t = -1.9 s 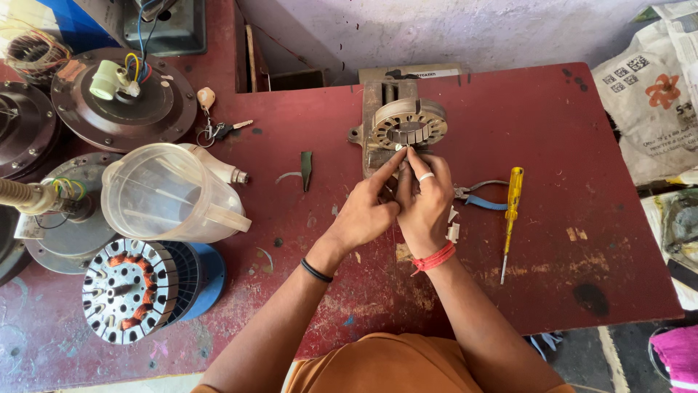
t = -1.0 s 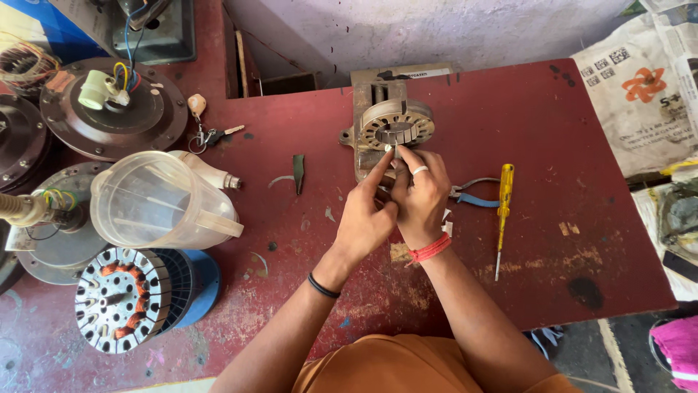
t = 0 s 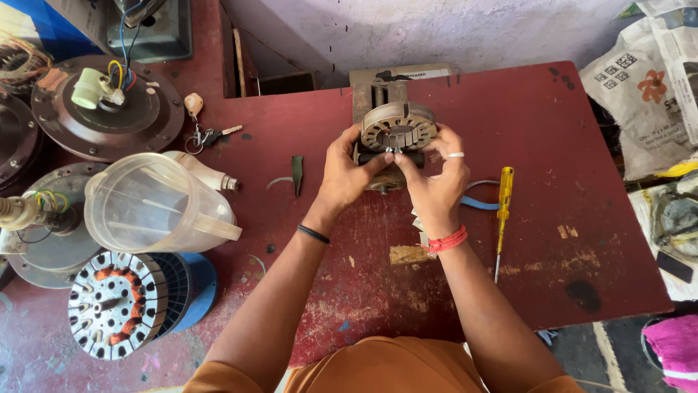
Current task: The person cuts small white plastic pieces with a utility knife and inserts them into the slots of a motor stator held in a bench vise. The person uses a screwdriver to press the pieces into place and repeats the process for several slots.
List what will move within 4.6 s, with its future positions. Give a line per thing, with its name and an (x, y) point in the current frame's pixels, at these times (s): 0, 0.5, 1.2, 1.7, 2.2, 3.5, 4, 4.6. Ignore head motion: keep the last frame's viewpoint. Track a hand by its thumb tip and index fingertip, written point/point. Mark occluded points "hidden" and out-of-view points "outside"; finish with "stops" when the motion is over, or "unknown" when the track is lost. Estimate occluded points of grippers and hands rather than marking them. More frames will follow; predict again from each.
small white plastic piece: hidden hidden hidden hidden hidden hidden (448, 217) (364, 216)
left hand: (393, 156)/(383, 133) (393, 155)/(383, 131) (389, 157)/(382, 132) (390, 155)/(384, 131) (390, 154)/(383, 133) (384, 168)/(366, 120) (347, 201)/(345, 187) (353, 211)/(360, 193)
right hand: (396, 153)/(432, 127) (397, 151)/(431, 123) (400, 150)/(409, 117) (406, 152)/(416, 118) (407, 147)/(411, 123) (451, 164)/(457, 145) (445, 226)/(443, 210) (365, 221)/(362, 212)

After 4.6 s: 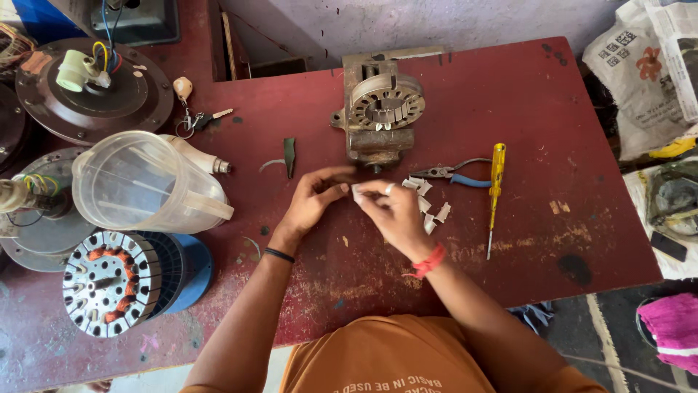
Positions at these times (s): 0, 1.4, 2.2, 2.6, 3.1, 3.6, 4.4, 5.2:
yellow tester screwdriver: (495, 193) (496, 192) (405, 220) (398, 221) (386, 230) (385, 224) (379, 215) (390, 219)
left hand: (346, 189)/(353, 170) (349, 192)/(335, 185) (342, 193)/(342, 187) (343, 191)/(328, 176) (344, 191)/(338, 180) (342, 191)/(344, 179) (333, 199)/(345, 183) (338, 192)/(344, 184)
right hand: (357, 197)/(354, 188) (489, 217)/(500, 213) (368, 209)/(369, 204) (361, 202)/(363, 194) (357, 206)/(359, 201) (357, 204)/(359, 200) (353, 198)/(356, 194) (357, 197)/(358, 193)

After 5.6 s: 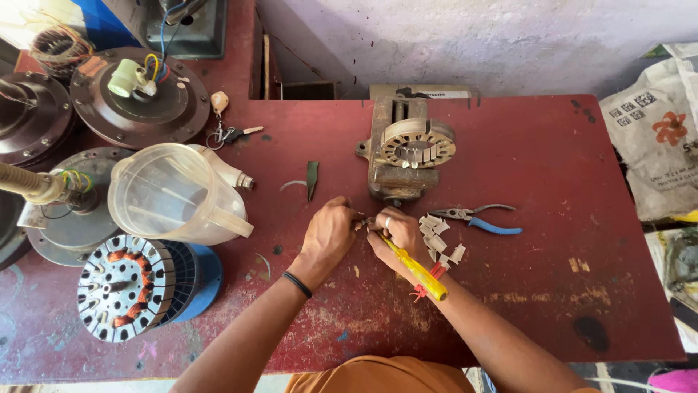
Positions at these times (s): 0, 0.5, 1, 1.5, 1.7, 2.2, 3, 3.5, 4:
yellow tester screwdriver: (409, 262) (410, 275) (417, 273) (418, 272) (421, 277) (416, 262) (418, 265) (420, 264) (418, 259)
right hand: (373, 234)/(379, 231) (376, 243)/(380, 240) (378, 241)/(380, 240) (380, 241)/(383, 238) (376, 247)/(378, 243) (371, 244)/(373, 240) stops

